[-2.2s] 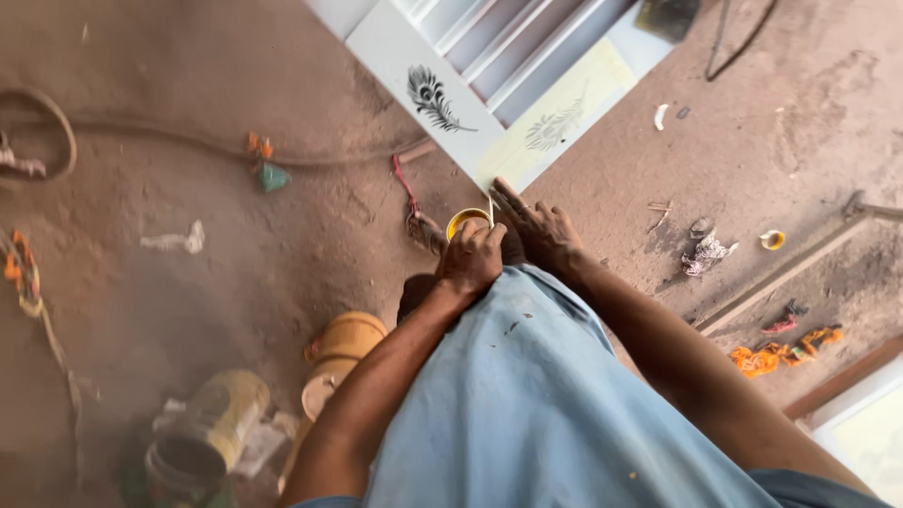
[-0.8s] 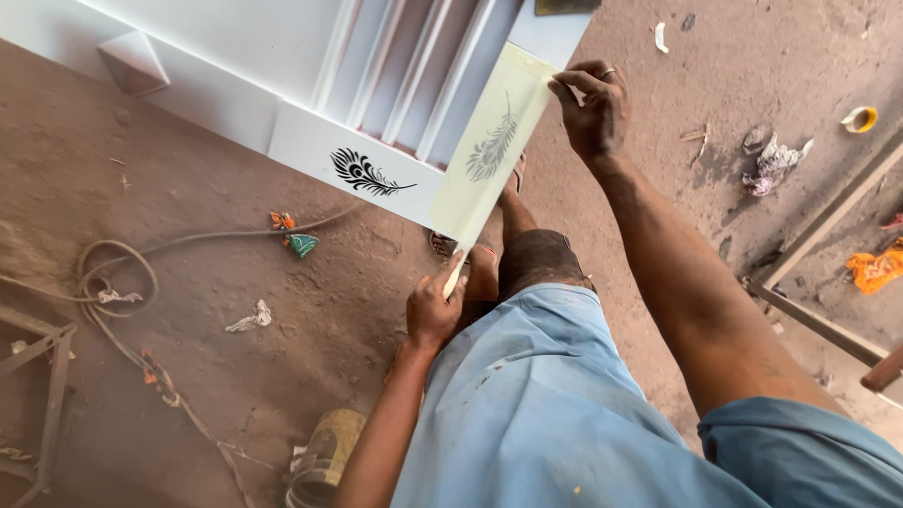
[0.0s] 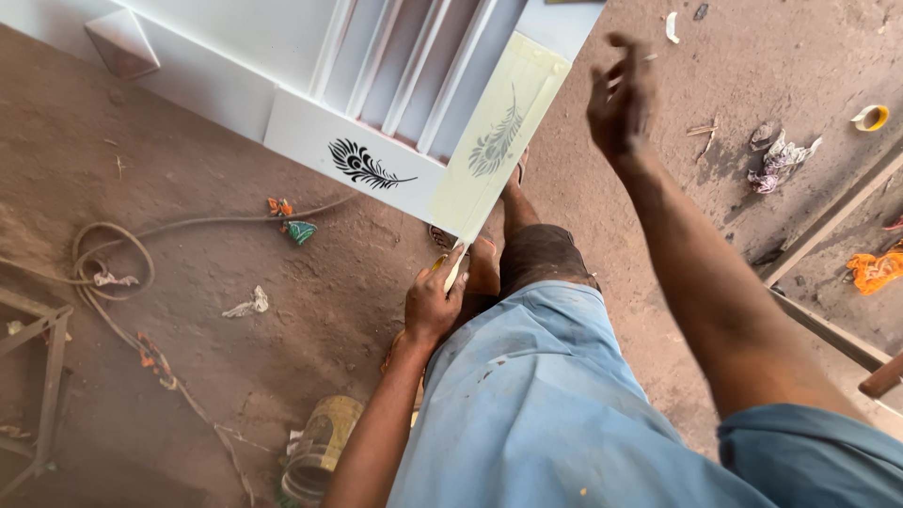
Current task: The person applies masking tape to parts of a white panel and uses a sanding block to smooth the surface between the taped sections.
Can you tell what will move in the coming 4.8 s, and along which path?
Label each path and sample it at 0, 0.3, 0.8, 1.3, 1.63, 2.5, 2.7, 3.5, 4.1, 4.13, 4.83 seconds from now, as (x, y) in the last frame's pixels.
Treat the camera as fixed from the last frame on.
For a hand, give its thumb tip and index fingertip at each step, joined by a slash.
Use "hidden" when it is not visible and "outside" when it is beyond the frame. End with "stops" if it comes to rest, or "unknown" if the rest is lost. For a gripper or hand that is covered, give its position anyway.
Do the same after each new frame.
masking tape roll with yellow core: (447, 270) (444, 270) (444, 270) (446, 275) (446, 272) (448, 275) (452, 272) (464, 271) (458, 281) (458, 281) (430, 296)
dark flat scraper with brown grip: outside outside outside outside outside outside outside outside (485, 215) (483, 218) (495, 207)
left hand: (464, 276)/(461, 247) (462, 279)/(464, 246) (466, 281)/(467, 247) (463, 283)/(467, 251) (463, 281)/(467, 246) (463, 275)/(455, 248) (469, 268)/(457, 248) (471, 266)/(458, 251) (464, 276)/(461, 264) (463, 276)/(461, 264) (486, 259)/(485, 245)
right hand: (594, 62)/(608, 38) (568, 121)/(555, 66) (557, 142)/(550, 77) (555, 157)/(534, 102) (526, 194)/(500, 152) (580, 124)/(543, 64) (612, 84)/(571, 12) outside (476, 227)/(468, 199) (473, 230)/(466, 202) (467, 235)/(467, 208)

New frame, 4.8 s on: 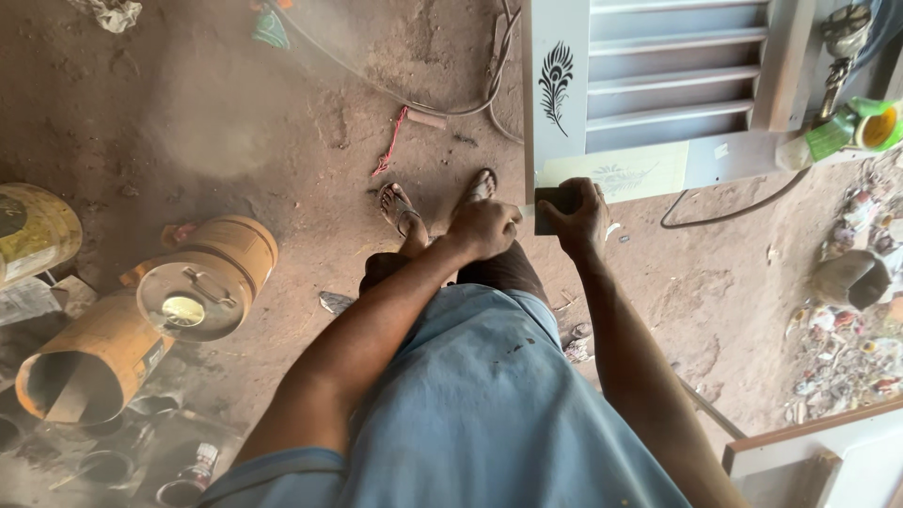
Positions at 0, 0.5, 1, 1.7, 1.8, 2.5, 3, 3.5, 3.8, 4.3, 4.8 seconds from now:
masking tape roll with yellow core: (495, 214) (484, 203) outside outside outside outside outside outside outside outside outside
dark flat scraper with brown grip: (553, 210) (574, 210) (604, 38) outside stops
left hand: (521, 233)/(523, 225) (475, 222)/(490, 221) (396, 6)/outside outside outside outside outside outside outside outside outside
right hand: (541, 205)/(565, 190) (572, 196)/(594, 191) (643, 40)/(641, 35) outside outside outside outside (574, 124)/(566, 124) (572, 172)/(570, 175) (572, 165)/(570, 176) (572, 163)/(568, 218)

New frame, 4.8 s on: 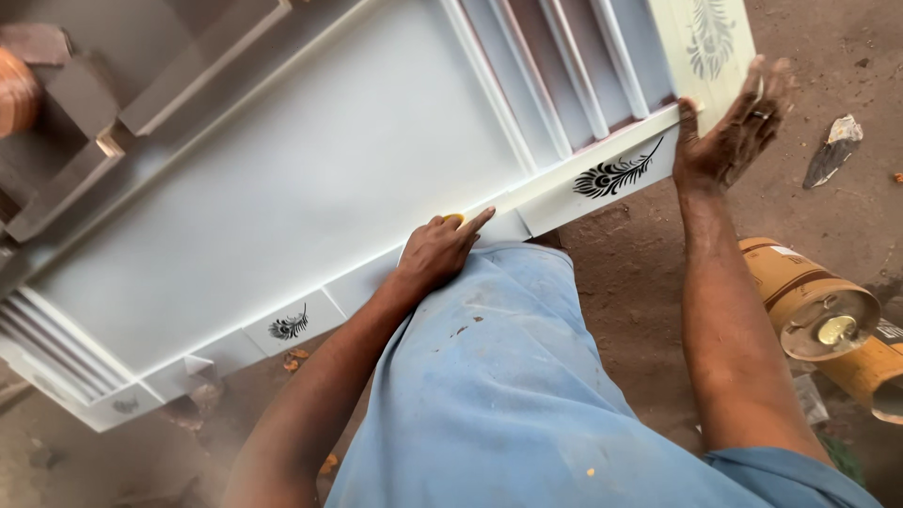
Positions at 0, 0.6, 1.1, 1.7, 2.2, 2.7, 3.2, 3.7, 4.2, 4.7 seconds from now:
masking tape roll with yellow core: (451, 223) (453, 221) (452, 223) (445, 217) (451, 224) (455, 223) (458, 220) (442, 282) (414, 326) (456, 306)
dark flat scraper with brown grip: outside outside outside outside (523, 130) (529, 194) (530, 192) (490, 215) (435, 231) (435, 231)
left hand: (475, 238)/(491, 210) (478, 232)/(490, 206) (482, 242)/(486, 205) (462, 235)/(466, 197) (471, 240)/(478, 215) (474, 239)/(483, 215) (478, 239)/(487, 220) (451, 320)/(466, 308) (421, 356)/(433, 346) (474, 317)/(481, 290)
right hand: (679, 98)/(764, 63) (503, 196)/(537, 146) (659, 53)/(741, 9) outside/(316, 6) (531, 104)/(517, 105) (515, 192)/(529, 172) (516, 189)/(533, 168) (502, 201)/(502, 202) (466, 262)/(460, 264) (654, 190)/(658, 197)

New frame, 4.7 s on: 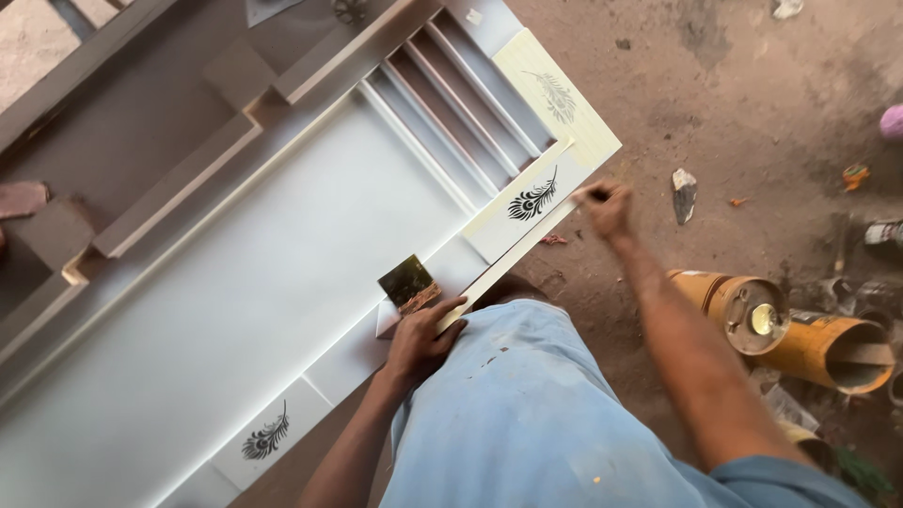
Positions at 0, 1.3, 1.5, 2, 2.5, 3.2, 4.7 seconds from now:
masking tape roll with yellow core: (446, 319) (436, 269) (438, 266) (438, 274) (437, 279) (437, 276) (413, 341)
dark flat scraper with brown grip: (409, 285) (409, 285) (409, 285) (409, 285) (436, 218) (492, 234) (428, 288)
left hand: (464, 323)/(463, 298) (451, 275)/(459, 250) (448, 272)/(456, 245) (460, 283)/(465, 264) (463, 290)/(467, 272) (462, 281)/(466, 266) (436, 364)/(441, 345)
right hand: (567, 193)/(572, 198) (543, 196)/(561, 142) (511, 240)/(517, 183) (443, 235)/(435, 219) (441, 201)/(436, 193) (473, 231)/(471, 222) (431, 267)/(432, 263)

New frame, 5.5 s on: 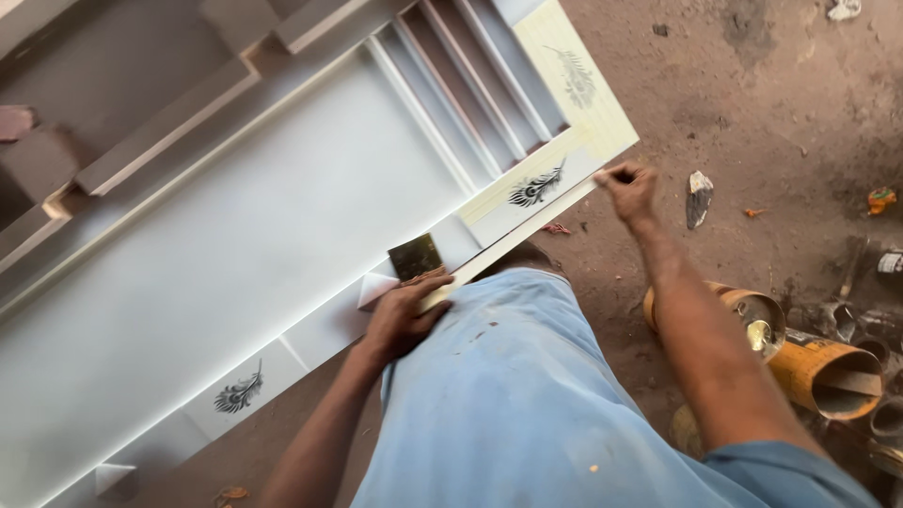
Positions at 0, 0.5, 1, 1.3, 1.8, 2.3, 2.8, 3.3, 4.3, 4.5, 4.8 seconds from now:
masking tape roll with yellow core: (430, 298) (432, 262) (427, 265) (428, 257) (437, 268) (440, 278) (443, 278) (428, 275) (429, 267) (531, 278) (425, 307)
dark flat scraper with brown grip: (416, 260) (416, 260) (416, 260) (416, 260) (416, 260) (416, 260) (410, 268) (478, 203) (494, 232) (493, 228) (449, 251)
left hand: (452, 305)/(452, 279) (445, 262)/(451, 242) (447, 273)/(451, 249) (443, 263)/(447, 244) (448, 282)/(459, 257) (465, 293)/(465, 281) (469, 291)/(476, 266) (454, 277)/(461, 267) (460, 274)/(467, 265) (522, 299)/(524, 300) (446, 338)/(454, 323)
right hand: (587, 174)/(592, 177) (587, 145)/(595, 141) (567, 182)/(577, 139) (533, 219)/(554, 158) (476, 277)/(466, 225) (425, 259)/(418, 241) (421, 262)/(407, 247) (479, 193)/(466, 177) (473, 224)/(475, 214) (470, 220)/(473, 211) (447, 234)/(442, 227)

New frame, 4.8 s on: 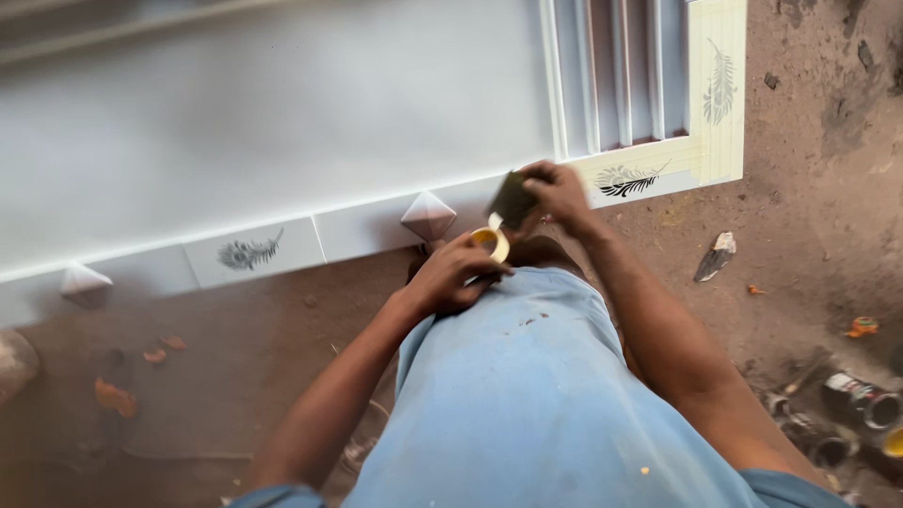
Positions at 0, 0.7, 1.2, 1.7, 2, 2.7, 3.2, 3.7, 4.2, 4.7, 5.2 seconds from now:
masking tape roll with yellow core: (488, 246) (510, 248) (498, 232) (497, 221) (496, 215) (494, 216) (488, 230) (493, 234) (494, 226) stops
dark flat scraper with brown grip: (516, 202) (475, 202) (475, 202) (475, 202) (475, 202) (475, 202) (473, 202) (483, 196) (580, 203) (568, 208) (566, 207)
left hand: (496, 284)/(511, 274) (520, 273)/(535, 249) (507, 241)/(520, 222) (512, 226)/(516, 208) (507, 232)/(520, 210) (504, 229)/(514, 210) (505, 255)/(512, 238) (513, 257)/(524, 232) (512, 239)/(522, 227) stops
right hand: (527, 184)/(522, 175) (557, 220)/(557, 221) (698, 181)/(697, 186) (707, 173)/(719, 172) (665, 195)/(704, 161) (529, 252)/(551, 195) (475, 207)/(495, 181) (493, 189)/(497, 168) (582, 184)/(575, 171) (557, 196)/(565, 186) (555, 195)/(565, 185)

